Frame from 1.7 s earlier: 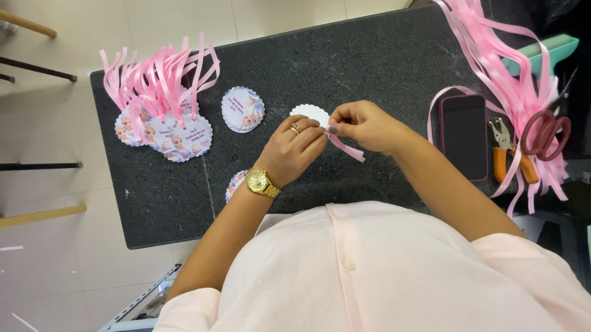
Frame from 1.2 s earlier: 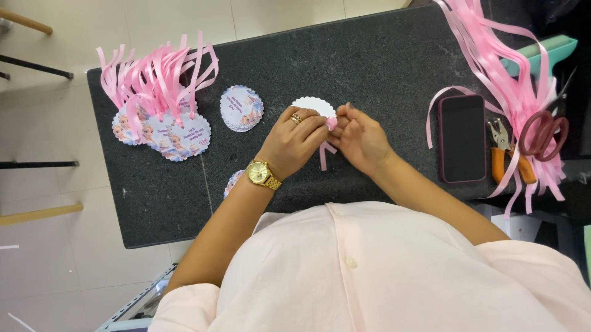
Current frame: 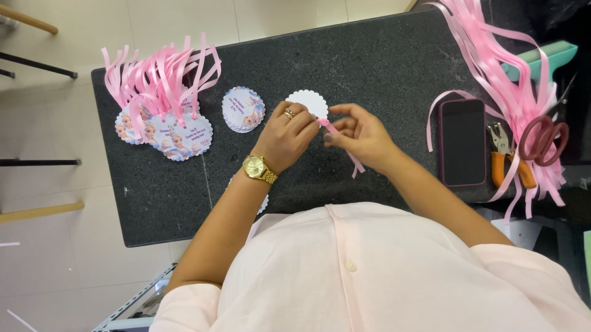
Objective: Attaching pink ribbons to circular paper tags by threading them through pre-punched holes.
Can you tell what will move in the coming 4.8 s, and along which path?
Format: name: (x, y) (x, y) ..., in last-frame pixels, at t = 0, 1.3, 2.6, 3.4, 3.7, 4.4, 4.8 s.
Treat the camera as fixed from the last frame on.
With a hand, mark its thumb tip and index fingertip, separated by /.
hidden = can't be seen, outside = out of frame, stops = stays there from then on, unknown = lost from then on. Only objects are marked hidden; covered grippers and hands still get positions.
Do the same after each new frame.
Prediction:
scalloped round printed paper tag: (307, 108) (312, 112) (316, 150) (314, 155) (316, 154) (317, 122) (315, 122)
left hand: (320, 118)/(315, 128) (320, 120)/(318, 130) (318, 143)/(321, 143) (316, 147)/(318, 147) (321, 150)/(319, 145) (329, 126)/(326, 130) (325, 125)/(323, 128)
right hand: (326, 139)/(329, 109) (331, 128)/(331, 128) (334, 143)/(333, 138) (333, 145)/(321, 140) (334, 141)/(328, 142) (343, 127)/(337, 131) (340, 130)/(334, 133)

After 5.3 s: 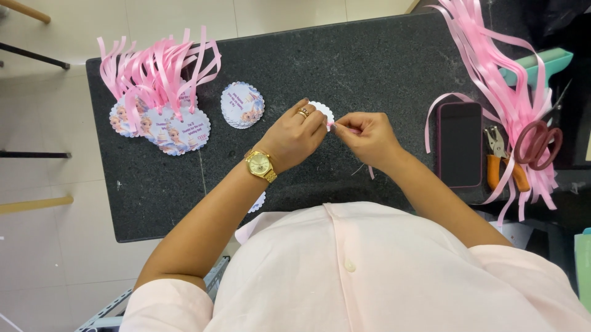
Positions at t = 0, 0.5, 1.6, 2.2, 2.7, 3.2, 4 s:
scalloped round printed paper tag: (315, 116) (314, 119) (323, 132) (311, 113) (314, 114) (316, 115) (323, 119)
pink satin ribbon strip: (338, 126) (338, 128) (341, 95) (339, 136) (327, 140) (321, 131) (343, 96)
left hand: (324, 119)/(323, 122) (324, 123)/(322, 124) (339, 126)/(334, 103) (318, 121)/(320, 128) (318, 116)/(317, 127) (318, 117)/(318, 120) (321, 121)/(321, 119)
right hand: (337, 128)/(333, 131) (335, 130)/(334, 137) (336, 92)/(337, 98) (335, 118)/(332, 118) (328, 117)/(332, 121) (337, 128)/(332, 115) (354, 84)/(353, 90)

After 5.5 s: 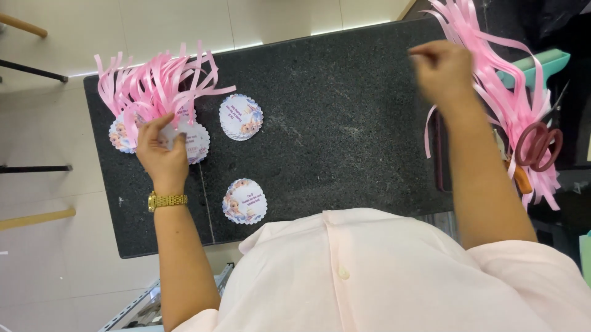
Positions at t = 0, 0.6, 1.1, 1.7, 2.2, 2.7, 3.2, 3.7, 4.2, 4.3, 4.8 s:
pink satin ribbon strip: (192, 95) (204, 100) stops
pink satin ribbon strip: hidden (507, 42) (513, 44) (397, 66) (541, 50) (392, 102) (373, 43) (359, 37) (316, 98) (312, 101) (314, 116)
left hand: (183, 132)/(173, 114) (221, 121)/(221, 117) (230, 126)/(232, 124) (352, 110)/(350, 79) (342, 134)/(343, 127) (386, 128)/(391, 78) (343, 74)/(361, 73) (347, 84)/(330, 29) (323, 93)/(316, 64) (321, 97)/(312, 69) (315, 110)/(309, 79)
right hand: (415, 57)/(408, 54) (503, 57)/(508, 57) (524, 53)/(523, 51) (403, 72)/(391, 56) (541, 47)/(540, 50) (389, 107)/(392, 125) (384, 32)/(363, 39) (359, 28)/(343, 18) (322, 96)/(303, 86) (318, 100)/(298, 88) (315, 108)/(298, 104)

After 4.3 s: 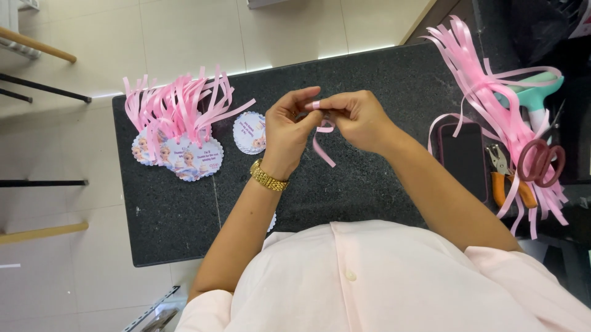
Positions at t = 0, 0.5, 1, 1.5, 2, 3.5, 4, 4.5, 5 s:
scalloped round printed paper tag: (253, 132) (253, 132) (253, 132) (253, 132) (257, 132) (325, 128) (328, 133) (326, 136) (314, 131)
pink satin ribbon strip: (319, 116) (321, 130) (325, 124) (343, 126) (360, 126) (325, 135) (324, 135) (327, 138) (331, 158)
left hand: (327, 112)/(319, 87) (322, 124)/(317, 96) (327, 119)/(321, 99) (338, 134)/(332, 127) (260, 154)/(257, 128) (315, 140)/(307, 115) (320, 138)/(319, 129) (324, 143)/(322, 134) (320, 141)/(326, 129)
right hand: (325, 115)/(307, 104) (323, 121)/(307, 118) (330, 111)/(342, 98) (343, 105)/(341, 99) (364, 103)/(367, 101) (323, 133)/(324, 132) (325, 135)/(324, 135) (331, 140)/(327, 137) (323, 133)/(321, 136)

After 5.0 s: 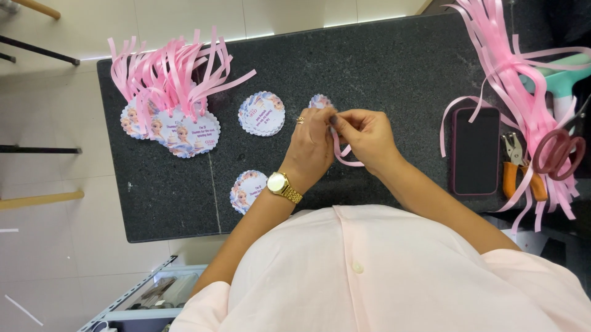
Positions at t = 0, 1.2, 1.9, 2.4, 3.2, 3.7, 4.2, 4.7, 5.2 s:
scalloped round printed paper tag: (320, 114) (324, 104) (322, 111) (324, 132) (318, 137) (291, 131) (295, 126) (299, 132) (306, 142)
pink satin ribbon strip: (337, 143) (322, 117) (322, 116) (335, 129) (343, 129) (335, 120) (338, 110) (327, 123) (330, 128)
left hand: (327, 125)/(334, 113) (325, 116)/(309, 109) (317, 118)/(311, 95) (327, 125)/(348, 111) (322, 127)/(312, 89) (291, 121)/(276, 84) (289, 118)/(274, 85) (295, 124)/(293, 98) (307, 133)/(310, 109)
right hand: (329, 116)/(327, 119) (337, 112)/(331, 119) (337, 114)/(332, 124) (336, 128)/(331, 133) (351, 133)/(347, 121) (372, 119)/(372, 117) (379, 105)/(377, 106) (373, 96)/(369, 87) (339, 127)/(334, 134)

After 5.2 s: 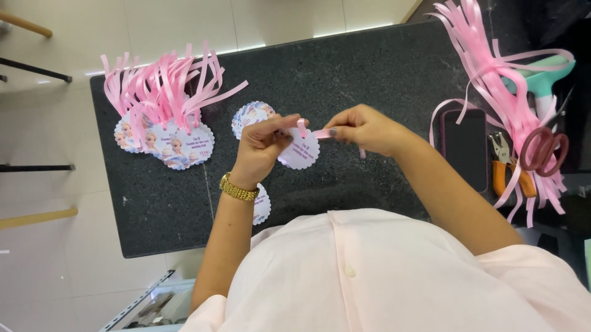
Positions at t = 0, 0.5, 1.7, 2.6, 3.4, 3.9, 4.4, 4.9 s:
scalloped round printed paper tag: (298, 148) (304, 146) (314, 153) (310, 154) (310, 145) (295, 115) (303, 119) (308, 116)
pink satin ribbon strip: (321, 134) (317, 127) (312, 126) (313, 127) (324, 118) (317, 144) (319, 141) (314, 133)
left hand: (299, 140)/(301, 115) (312, 129)/(314, 110) (309, 134)/(305, 100) (309, 128)/(308, 119) (308, 141)/(303, 131) (302, 129)/(307, 131) (308, 122)/(312, 123) (302, 120)/(308, 116)
right hand: (330, 132)/(326, 139) (318, 129)/(314, 123) (313, 128)/(316, 131) (313, 135)/(307, 124) (343, 96)/(329, 100) (348, 114)/(346, 130) (319, 126)/(319, 131) (330, 105)/(335, 111)

